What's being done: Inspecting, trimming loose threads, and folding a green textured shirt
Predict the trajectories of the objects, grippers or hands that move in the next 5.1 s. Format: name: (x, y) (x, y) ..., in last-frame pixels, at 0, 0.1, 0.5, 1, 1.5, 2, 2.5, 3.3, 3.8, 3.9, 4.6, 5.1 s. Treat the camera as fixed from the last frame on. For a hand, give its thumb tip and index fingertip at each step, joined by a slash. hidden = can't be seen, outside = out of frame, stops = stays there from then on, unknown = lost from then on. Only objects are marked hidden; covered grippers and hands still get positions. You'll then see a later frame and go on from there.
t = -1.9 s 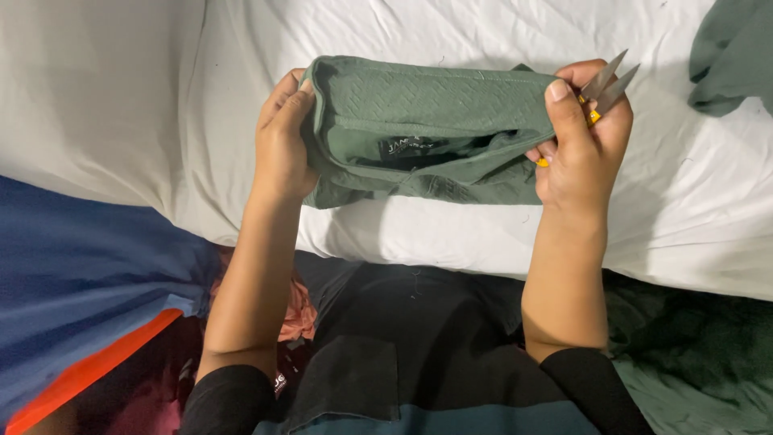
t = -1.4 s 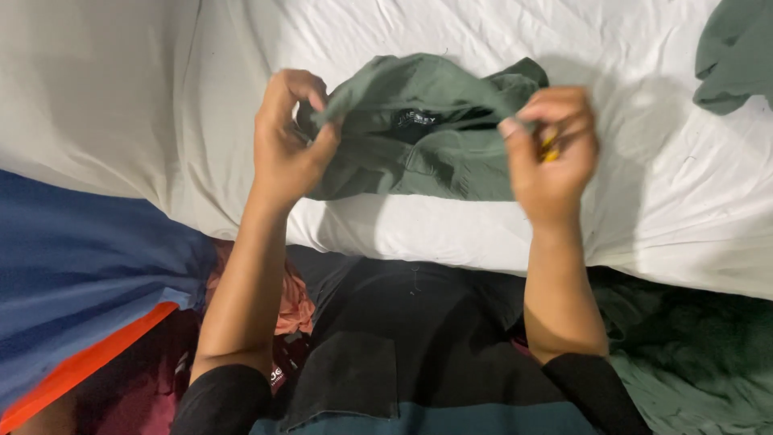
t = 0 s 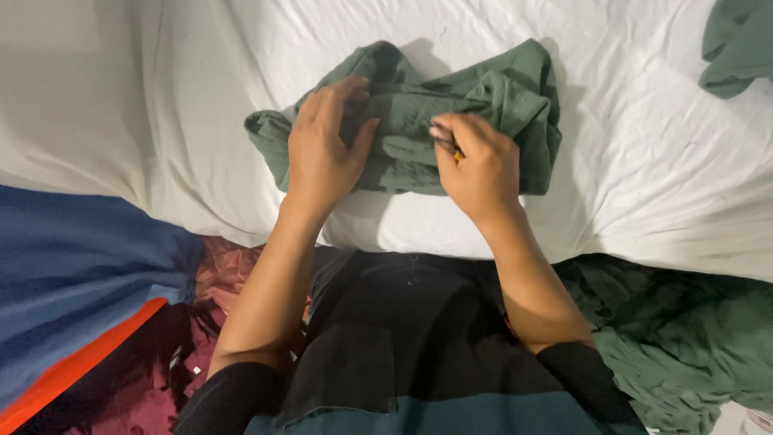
green textured collared shirt: (408, 127) (407, 130) (401, 129) (418, 127) (427, 136) (415, 134) (415, 134) (415, 134) (409, 137) (413, 136) (419, 127) (418, 44)
yellow-handled thread snips: (452, 149) (440, 147) (436, 124) (525, 247) (529, 163) (540, 132) (456, 31) (548, 153) (480, 38) (521, 49) (554, 161) (556, 110)
left hand: (371, 125)/(362, 87) (372, 125)/(361, 86) (369, 123)/(359, 81) (382, 110)/(384, 77) (446, 97)/(440, 100) (409, 208)/(403, 216) (329, 255)/(325, 248) (359, 145)/(338, 92) (357, 133)/(340, 87) (359, 140)/(338, 87) (314, 62)/(299, 54) (307, 84)/(263, 25)
right hand: (438, 134)/(433, 129) (426, 126)/(422, 119) (415, 101)/(418, 103) (492, 241)/(491, 243) (501, 150)/(499, 141) (510, 103)/(506, 103) (448, 34)/(458, 35) (508, 134)/(507, 131) (467, 26)/(473, 36) (501, 35)/(503, 47) (522, 147)/(538, 129) (516, 101)/(554, 71)

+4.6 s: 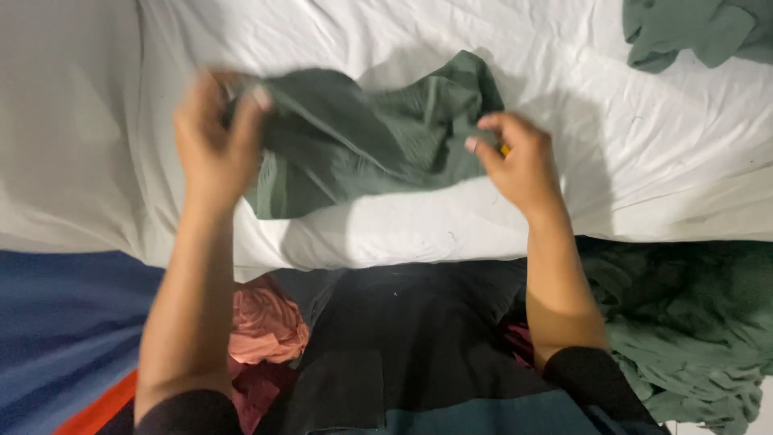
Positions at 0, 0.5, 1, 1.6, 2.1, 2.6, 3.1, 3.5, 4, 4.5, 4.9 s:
green textured collared shirt: (368, 135) (359, 66) (366, 81) (362, 59) (326, 58) (352, 66) (343, 65) (342, 88) (351, 81) (342, 18) (358, 102)
yellow-handled thread snips: (504, 149) (498, 104) (606, 51) (441, 121) (508, 76) (610, 104) (485, 99) (605, 78) (465, 59) (497, 125) (524, 183)
left hand: (261, 92)/(247, 86) (269, 116)/(222, 72) (136, 26)/(131, 21) (273, 123)/(260, 118) (172, 141)/(148, 141) (162, 133)/(146, 106) (197, 92)/(209, 95) (126, 63)/(135, 70) (250, 100)/(229, 97) (224, 32)/outside (259, 183)/(223, 151)
right hand: (473, 141)/(483, 122) (461, 102)/(489, 71) (569, 21)/(573, 30) (409, 135)/(438, 89) (491, 66)/(506, 50) (587, 95)/(605, 67) (477, 81)/(473, 70) (560, 52)/(567, 53) (456, 81)/(473, 68) unknown

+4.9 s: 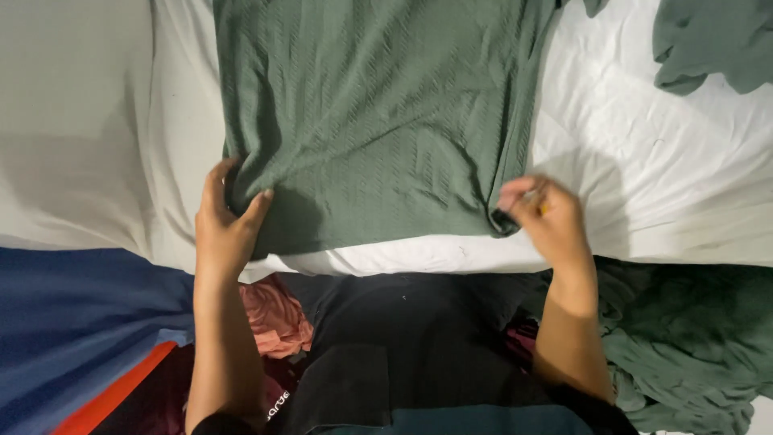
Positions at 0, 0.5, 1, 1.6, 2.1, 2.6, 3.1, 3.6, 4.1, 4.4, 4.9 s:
green textured collared shirt: (380, 121) (383, 134) (383, 153) (375, 181) (375, 181) (375, 181) (375, 181) (375, 181) (375, 175) (388, 175) (396, 151)
yellow-handled thread snips: (541, 205) (581, 202) (560, 220) (442, 137) (515, 191) (494, 244) (518, 244) (532, 231) (587, 192) (581, 242) (553, 92)
left hand: (272, 192)/(236, 157) (264, 214)/(235, 192) (261, 222)/(240, 214) (259, 199)/(247, 186) (275, 202)/(264, 188) (336, 262)/(328, 259) (368, 310)/(367, 295) (298, 245)/(288, 238) (203, 191)/(205, 191) (234, 231)/(240, 225) (260, 103)/(240, 93)
right hand: (496, 201)/(502, 196) (556, 193)/(560, 181) (544, 206)/(541, 206) (432, 140)/(442, 138) (492, 180)/(496, 189) (469, 237)/(471, 231) (495, 224)/(494, 221) (509, 210)/(528, 196) (567, 181)/(573, 183) (558, 230)/(558, 218) (527, 97)/(539, 101)

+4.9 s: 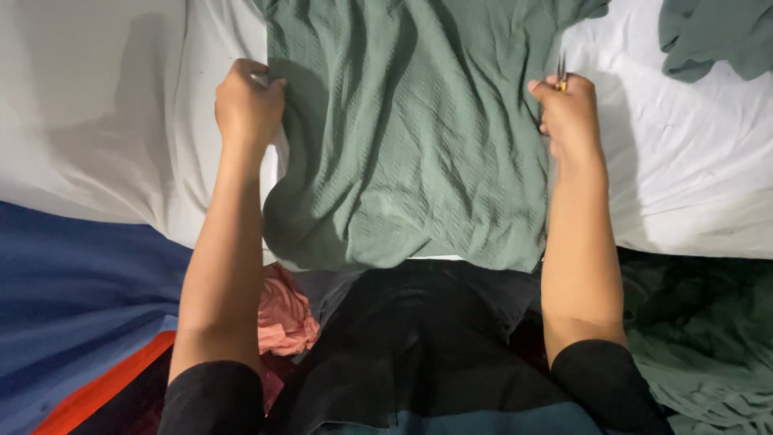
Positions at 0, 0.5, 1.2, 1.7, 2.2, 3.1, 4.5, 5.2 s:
green textured collared shirt: (411, 130) (404, 106) (406, 22) (397, 119) (394, 120) (394, 120) (394, 120) (393, 113)
yellow-handled thread snips: (562, 79) (624, 85) (715, 96) (602, 224) (497, 175) (458, 210) (536, 219) (607, 114)
left hand: (281, 83)/(262, 75) (223, 59)/(240, 72) (71, 47)/(60, 40) (218, 202)/(213, 207) (363, 177)/(351, 139) (409, 192)/(415, 161) (420, 196)/(430, 173) (227, 118)/(168, 109)
right hand: (536, 84)/(548, 88) (600, 49)/(615, 60) (760, 54)/(748, 66) (579, 198)/(598, 198) (492, 162)/(492, 154) (460, 190)/(453, 196) (514, 204)/(513, 200) (572, 102)/(573, 105)

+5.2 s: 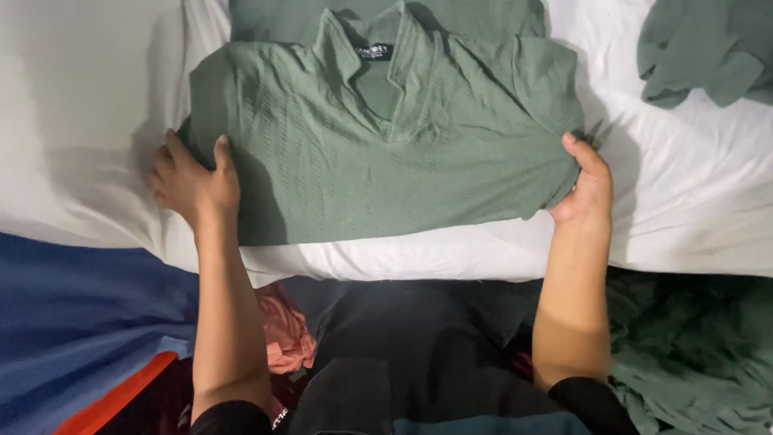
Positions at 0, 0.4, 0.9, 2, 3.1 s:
green textured collared shirt: (386, 135) (353, 125) (348, 130) (343, 127) (350, 124)
yellow-handled thread snips: (592, 139) (404, 161) (422, 198) (331, 96) (471, 218)
left hand: (224, 141)/(166, 134) (226, 141)/(182, 139) (217, 152)/(191, 143) (310, 153)/(314, 135) (218, 136)/(197, 136)
right hand: (558, 128)/(560, 130) (389, 179)/(387, 113) (398, 193)/(406, 157) (326, 88)/(335, 92) (447, 208)/(444, 213)

